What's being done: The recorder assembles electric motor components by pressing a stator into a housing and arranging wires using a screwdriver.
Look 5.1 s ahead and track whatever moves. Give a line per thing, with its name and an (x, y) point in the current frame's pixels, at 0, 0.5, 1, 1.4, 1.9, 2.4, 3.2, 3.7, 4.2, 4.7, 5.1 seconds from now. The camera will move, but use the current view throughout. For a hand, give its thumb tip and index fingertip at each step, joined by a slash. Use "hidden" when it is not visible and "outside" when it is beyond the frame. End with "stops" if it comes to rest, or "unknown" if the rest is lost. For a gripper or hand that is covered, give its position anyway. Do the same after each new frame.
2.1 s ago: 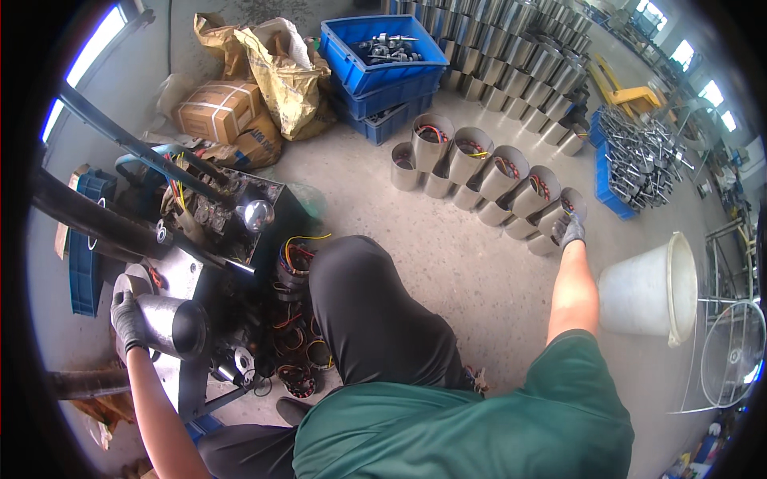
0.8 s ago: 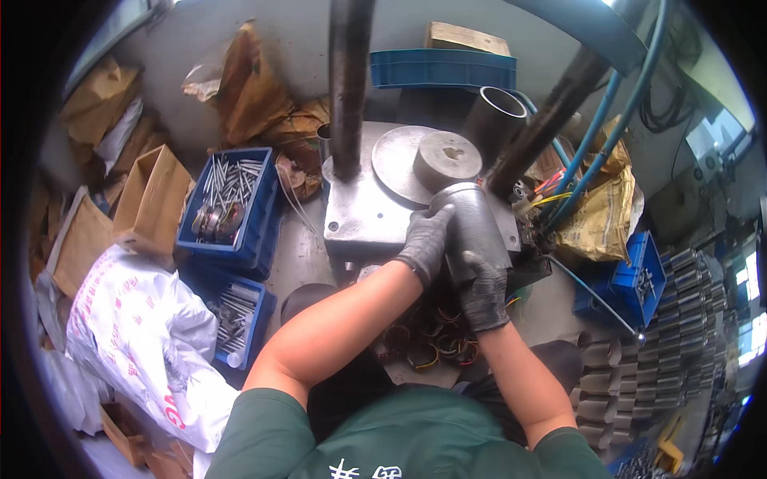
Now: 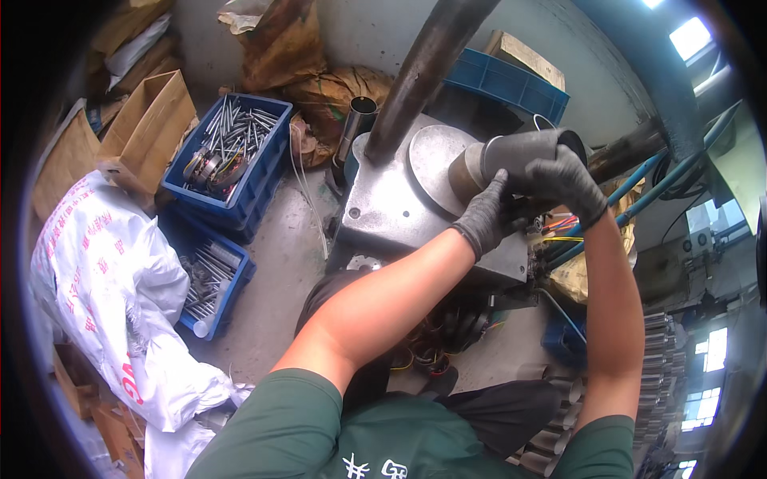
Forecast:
steel cylindrical motor housing: (531, 160) (507, 149) (516, 170) (511, 168) (532, 166) stops
ring stator with copper windings and colored wires: (468, 320) (468, 320) (468, 320) (463, 318) (530, 307) (541, 279) (488, 209) (477, 209) (472, 227) (480, 220) (491, 248)
orange-handled screwdriver: (504, 214) (504, 214) (504, 214) (504, 214) (504, 214) (504, 214) (504, 214) (504, 233) (489, 259) (550, 279) (568, 311)
left hand: (502, 170)/(521, 184) (504, 183)/(504, 185) (500, 187)/(501, 192) (504, 205)/(503, 208) (517, 229)/(515, 230) (530, 290)/(528, 260) (476, 228)/(482, 203) (471, 213)/(469, 181) (462, 214)/(457, 196) (480, 218)/(472, 210) (485, 242)/(485, 218)
right hand: (530, 167)/(520, 158) (514, 98)/(520, 92) (506, 312)/(507, 313) (476, 316)/(479, 312) (551, 309)/(546, 303) (578, 270)/(569, 267) (509, 243)/(512, 229) (488, 254)/(490, 245) (490, 272)/(495, 250) (552, 279)/(560, 264) (559, 320)/(580, 302)

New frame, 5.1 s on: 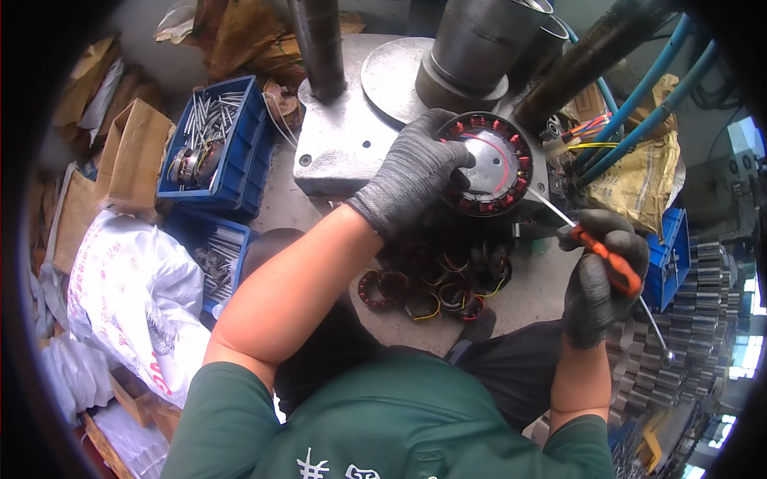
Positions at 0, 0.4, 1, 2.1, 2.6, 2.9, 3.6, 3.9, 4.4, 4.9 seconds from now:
ring stator with copper windings and colored wires: (483, 164) (485, 170) (494, 173) (497, 187) (487, 180) (482, 177) (485, 160) (488, 164) (488, 161) (499, 179)
orange-handled screwdriver: (596, 248) (570, 260) (557, 263) (556, 266) (593, 280) (609, 267) (578, 281) (573, 291) (548, 280) (577, 266)
left hand: (465, 156)/(466, 126) (466, 159)/(464, 130) (474, 164)/(472, 129) (476, 175)/(474, 137) (467, 169)/(467, 131) (466, 165)/(463, 134) (467, 153)/(463, 121) (464, 153)/(461, 123) (474, 162)/(465, 128) (487, 176)/(484, 144)
right hand: (584, 261)/(612, 234) (544, 269)/(569, 251) (537, 266)/(559, 251) (529, 263)/(548, 247) (568, 294)/(597, 274) (575, 278)/(599, 257) (541, 280)/(559, 263) (537, 287)/(555, 274) (516, 264)/(534, 247) (548, 264)/(566, 228)

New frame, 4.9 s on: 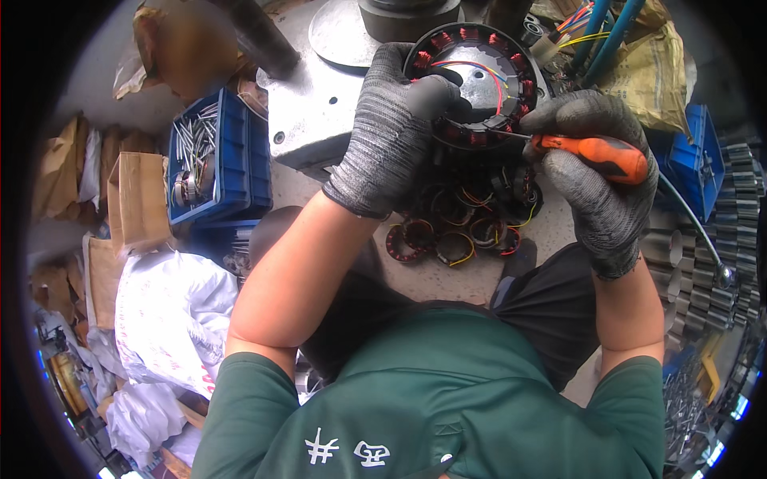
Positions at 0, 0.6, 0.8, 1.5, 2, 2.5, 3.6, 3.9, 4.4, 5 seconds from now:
ring stator with copper windings and colored wires: (471, 86) (454, 62) (457, 61) (488, 69) (491, 71) (467, 67) (441, 51) (448, 53) (463, 80) (465, 98)
orange-handled screwdriver: (569, 146) (637, 111) (599, 89) (577, 102) (576, 94) (571, 83) (624, 119) (542, 153) (523, 168) (561, 220)
left hand: (452, 86)/(443, 55) (427, 67)/(432, 45) (436, 69)/(434, 34) (390, 15)/(457, 21) (442, 33)/(473, 34) (463, 85)/(460, 69) (431, 66)/(432, 59) (437, 69)/(440, 61) (455, 100)/(453, 88) (456, 111)/(453, 100)
right hand: (550, 166)/(559, 114) (634, 119)/(646, 77) (577, 90)/(585, 49) (544, 104)/(552, 59) (551, 95)/(553, 56) (532, 78)/(553, 45) (619, 127)/(635, 80) (518, 181)/(537, 128) (503, 175)/(509, 141) (538, 222)/(551, 198)

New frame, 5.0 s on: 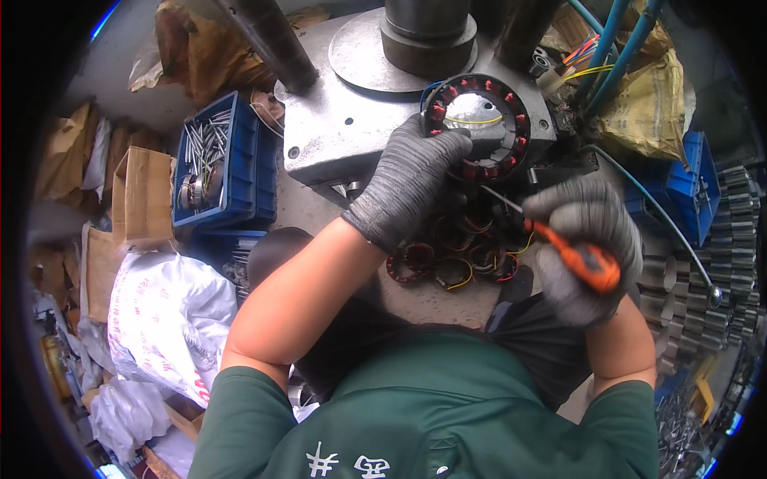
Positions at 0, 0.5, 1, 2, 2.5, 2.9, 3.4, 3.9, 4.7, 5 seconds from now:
ring stator with copper windings and colored wires: (476, 128) (481, 131) (488, 137) (474, 128) (473, 124) (479, 125) (477, 121) (473, 117) (487, 117) (482, 114)
orange-handled screwdriver: (561, 245) (561, 197) (544, 223) (581, 208) (565, 233) (553, 235) (572, 239) (569, 237) (570, 254) (564, 238)
left hand: (467, 140)/(464, 129) (468, 141)/(468, 131) (475, 146)/(472, 136) (459, 134)/(466, 119) (458, 132)/(468, 118) (461, 141)/(464, 119) (463, 140)/(461, 112) (463, 134)/(468, 116) (470, 150)/(456, 98) (465, 144)/(451, 89)
right hand: (540, 247)/(553, 225) (544, 211)/(560, 172) (526, 217)/(525, 199) (559, 213)/(579, 184) (538, 228)/(559, 207) (524, 224)/(539, 210) (542, 229)/(564, 214) (556, 227)/(564, 208) (547, 252)/(574, 245) (535, 240)/(573, 231)

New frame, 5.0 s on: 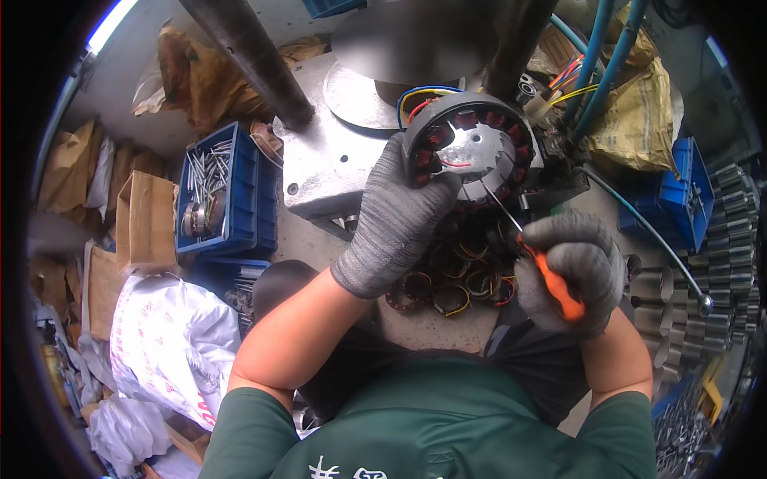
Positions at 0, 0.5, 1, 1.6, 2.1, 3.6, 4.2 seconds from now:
ring stator with copper windings and colored wires: (469, 151) (474, 149) (475, 153) (480, 162) (472, 149) (499, 212) (506, 191)
orange-handled screwdriver: (545, 268) (540, 276) (523, 264) (534, 291) (563, 258) (569, 191) (575, 201)
left hand: (452, 182)/(438, 127) (463, 171)/(456, 144) (471, 173)/(453, 141) (468, 183)/(455, 151) (460, 172)/(446, 140) (476, 210)/(464, 133) (472, 181)/(486, 154)
right hand: (519, 271)/(552, 262) (510, 280)/(540, 264) (497, 253)/(524, 251) (508, 263)/(524, 261) (528, 258)/(564, 237) (539, 194)/(521, 183) (541, 193)/(555, 157)

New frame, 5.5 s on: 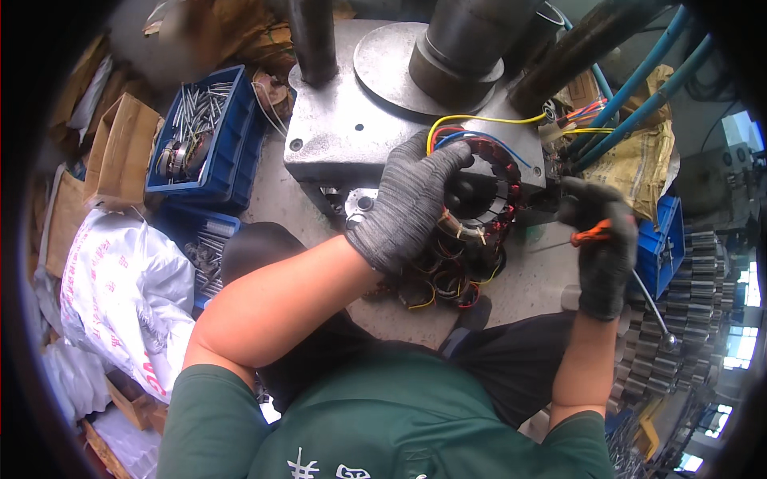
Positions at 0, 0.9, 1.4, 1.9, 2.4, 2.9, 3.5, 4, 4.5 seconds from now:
ring stator with copper windings and colored wires: (471, 188) (480, 216) (476, 211) (471, 208) (473, 209) (471, 208) (471, 213) (473, 212) (471, 207)
orange-handled screwdriver: (585, 236) (569, 240) (534, 267) (565, 209) (574, 245) (572, 252) (540, 258) (558, 243) (542, 266)
left hand: (461, 149)/(468, 150) (486, 178)/(490, 169) (478, 174)/(484, 170) (477, 175)/(482, 163) (484, 182)/(485, 165) (464, 180)/(472, 164) (472, 167)/(479, 173) (459, 171)/(472, 181) (453, 168)/(468, 177)
right hand: (607, 206)/(586, 183) (553, 234)/(573, 223) (510, 260)/(531, 247) (596, 202)/(570, 194) (566, 249)/(578, 231) (553, 246)/(577, 236) (526, 245)/(536, 241) (541, 243)/(556, 228) (533, 239)/(541, 232)

